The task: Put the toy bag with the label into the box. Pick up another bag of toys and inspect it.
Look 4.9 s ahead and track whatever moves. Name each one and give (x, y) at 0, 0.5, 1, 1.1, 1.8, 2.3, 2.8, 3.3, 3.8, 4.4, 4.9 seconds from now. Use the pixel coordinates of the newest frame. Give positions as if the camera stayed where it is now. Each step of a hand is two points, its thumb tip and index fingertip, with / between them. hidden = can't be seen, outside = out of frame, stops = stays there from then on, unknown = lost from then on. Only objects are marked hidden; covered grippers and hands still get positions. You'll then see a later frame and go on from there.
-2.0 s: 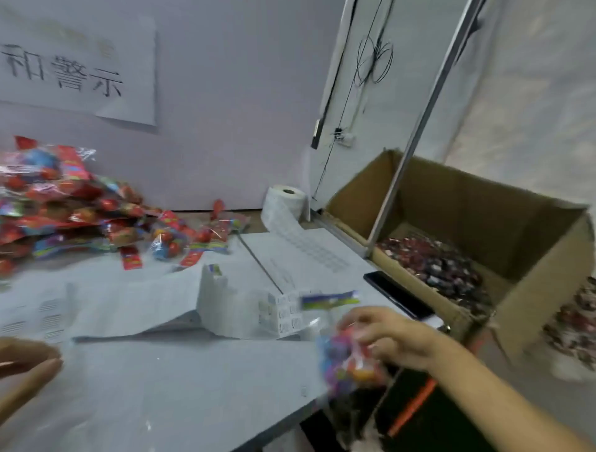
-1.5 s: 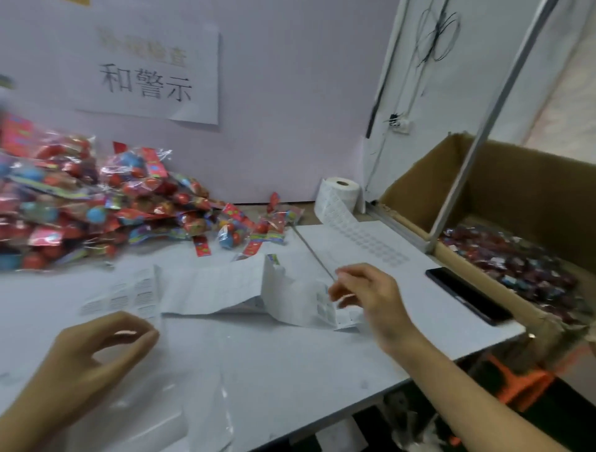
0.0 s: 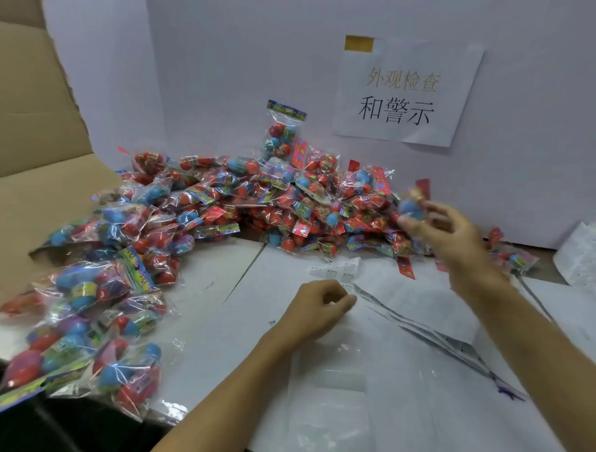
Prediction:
red-header bag of multicolored toy eggs: (413, 211) (351, 294) (373, 323) (373, 324) (377, 332) (379, 332) (372, 295) (371, 293) (373, 290) (379, 283) (367, 282)
left hand: (354, 297)/(348, 308) (356, 291)/(347, 291) (369, 312)/(369, 308) (369, 311)/(369, 311) (370, 311)/(369, 316) (372, 305)/(370, 311) (368, 308)/(367, 293) (368, 306)/(366, 292) (363, 300)/(372, 292) (354, 298)/(356, 281) (371, 308)/(365, 282)
right hand: (403, 217)/(416, 202) (344, 331)/(368, 270) (378, 298)/(369, 303) (377, 300)/(370, 303) (377, 301)/(367, 314) (376, 300)/(370, 317) (385, 293)/(377, 288) (383, 295)/(381, 287) (384, 292)/(372, 288) (391, 289)/(375, 282) (371, 305)/(374, 279)

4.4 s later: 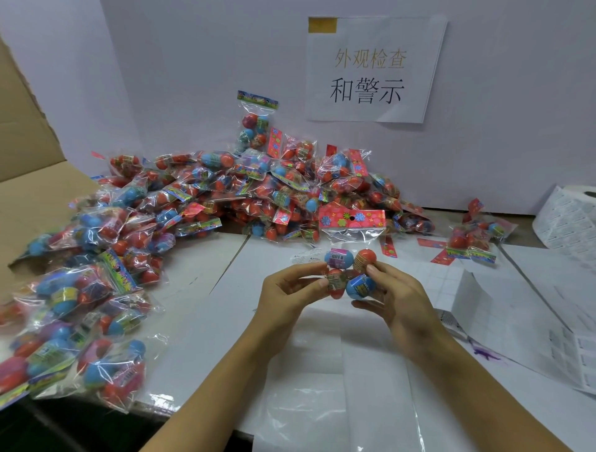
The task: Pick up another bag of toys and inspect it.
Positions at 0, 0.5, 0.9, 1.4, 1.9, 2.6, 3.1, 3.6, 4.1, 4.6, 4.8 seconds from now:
red-header bag of multicolored toy eggs: (351, 261) (339, 261) (325, 256) (339, 256) (337, 254) (333, 253) (351, 254) (343, 252) (332, 251) (334, 254) (337, 264)
left hand: (329, 277)/(331, 262) (345, 285)/(340, 262) (320, 278)/(327, 261) (345, 288)/(342, 262) (337, 291)/(338, 267) (320, 300)/(328, 267) (328, 309)/(342, 257) (332, 275)/(331, 285) (325, 281)/(333, 288) (328, 284)/(333, 291) (333, 294)/(328, 293)
right hand: (367, 266)/(351, 261) (346, 283)/(348, 258) (362, 274)/(359, 257) (348, 288)/(351, 296) (350, 289)/(344, 298) (363, 279)/(375, 293) (330, 294)/(332, 284) (356, 287)/(333, 283) (351, 277)/(346, 281) (347, 284)/(373, 296) (343, 282)/(353, 265)

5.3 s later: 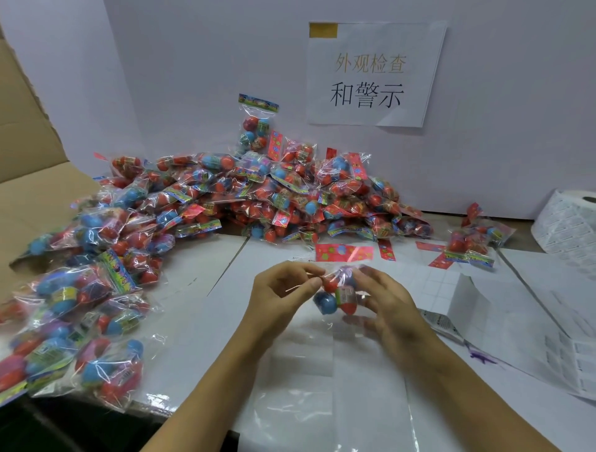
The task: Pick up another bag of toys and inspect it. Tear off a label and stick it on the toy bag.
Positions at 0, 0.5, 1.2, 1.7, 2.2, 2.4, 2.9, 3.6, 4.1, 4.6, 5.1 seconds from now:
red-header bag of multicolored toy eggs: (339, 285) (331, 309) (394, 317) (414, 291) (414, 291) (414, 291) (414, 291) (414, 291) (414, 291) (354, 336) (338, 341)
strip of label backing paper: (300, 354) (300, 354) (306, 328) (306, 320) (307, 350) (307, 350) (313, 352) (296, 358) stops
small white label: hidden hidden (326, 286) (326, 286) (335, 300) (337, 299) (341, 298) (339, 287) (357, 280) (350, 265) (363, 254)
left hand: (319, 280)/(315, 287) (321, 282)/(326, 292) (307, 300)/(273, 291) (308, 306)/(313, 284) (325, 307)/(330, 283) (332, 314)/(333, 282) (335, 315)/(329, 276) (338, 290)/(341, 305) (336, 299)/(339, 295) (351, 324)/(333, 316) (328, 313)/(325, 283)
right hand: (350, 272)/(349, 266) (338, 283)/(329, 289) (393, 293)/(400, 271) (354, 293)/(351, 283) (333, 310)/(338, 306) (334, 312)/(337, 301) (341, 306)/(343, 312) (339, 298)/(341, 297) (355, 277)/(359, 282) (356, 308)/(350, 268) (353, 291)/(363, 260)

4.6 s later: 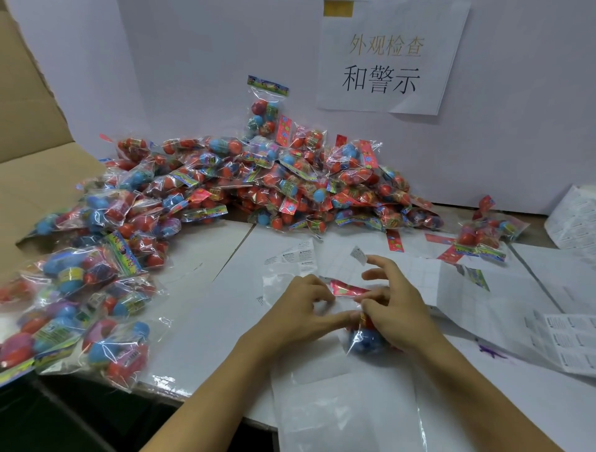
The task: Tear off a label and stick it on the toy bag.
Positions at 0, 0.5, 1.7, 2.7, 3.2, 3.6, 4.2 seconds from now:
red-header bag of multicolored toy eggs: (361, 326) (346, 330) (343, 278) (330, 262) (327, 259) (328, 262) (323, 257)
small white label: (359, 254) (373, 243) (423, 226) (343, 283) (342, 284) (341, 286) (342, 279)
left hand: (359, 313)/(340, 305) (335, 302)/(333, 272) (352, 299)/(344, 274) (345, 287)/(335, 260) (343, 287)/(330, 260) (344, 278)/(330, 264) (339, 272)/(328, 260)
right hand: (364, 298)/(359, 257) (361, 281)/(374, 250) (363, 265)/(420, 227) (348, 281)/(351, 286) (371, 253)/(375, 257) (349, 276)/(356, 278) (343, 279)/(346, 276)

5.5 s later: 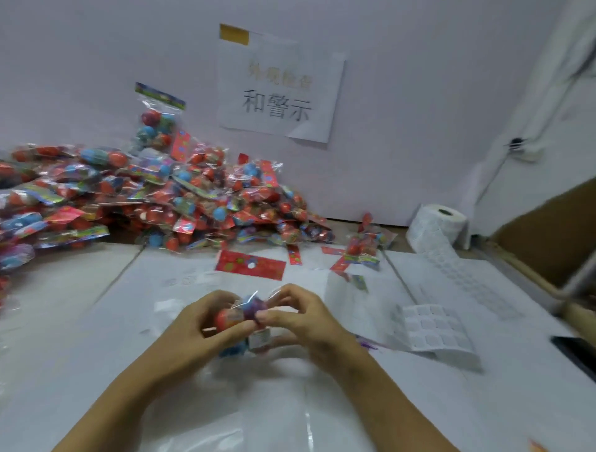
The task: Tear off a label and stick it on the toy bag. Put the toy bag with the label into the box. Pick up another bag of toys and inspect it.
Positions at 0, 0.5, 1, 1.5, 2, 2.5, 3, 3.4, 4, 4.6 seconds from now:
strip of label backing paper: (191, 382) (191, 382) (191, 382) (194, 357) (219, 344) (219, 344) (219, 344) (224, 340) (216, 369) (216, 369)
red-header bag of red toy eggs: hidden hidden hidden hidden hidden (188, 229) (185, 227) (195, 252) (238, 272) (242, 278)

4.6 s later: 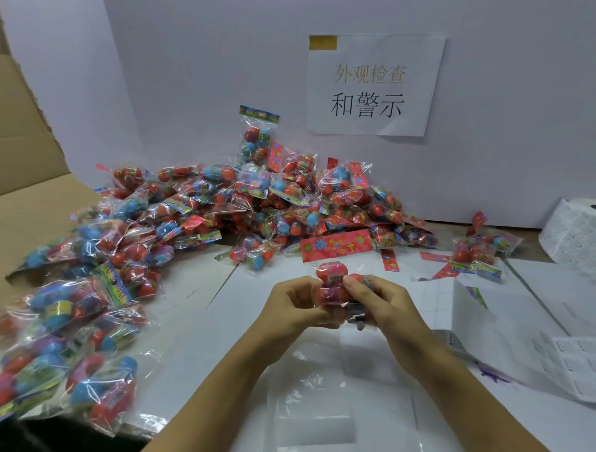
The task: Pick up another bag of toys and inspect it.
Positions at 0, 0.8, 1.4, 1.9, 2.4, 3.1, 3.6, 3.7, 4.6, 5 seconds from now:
red-header bag of red toy eggs: (341, 282) (339, 293) (333, 303) (341, 302) (344, 292) (346, 270) (338, 259) (339, 258) (346, 276) (328, 278)
left hand: (342, 310)/(344, 292) (338, 298)/(336, 276) (324, 283)/(330, 288) (326, 282)/(331, 296) (329, 277)/(334, 287) (318, 269)/(323, 276) (333, 278)/(337, 280) (334, 278)/(337, 280) (332, 277)/(344, 284) (344, 300)/(328, 273)
right hand: (345, 273)/(337, 290) (346, 274)/(333, 292) (334, 290)/(329, 304) (339, 283)/(337, 302) (355, 270)/(353, 274) (359, 272)/(365, 257) (356, 271)/(343, 270) (356, 270)/(344, 270) (357, 291)/(344, 292) (347, 284)/(345, 275)

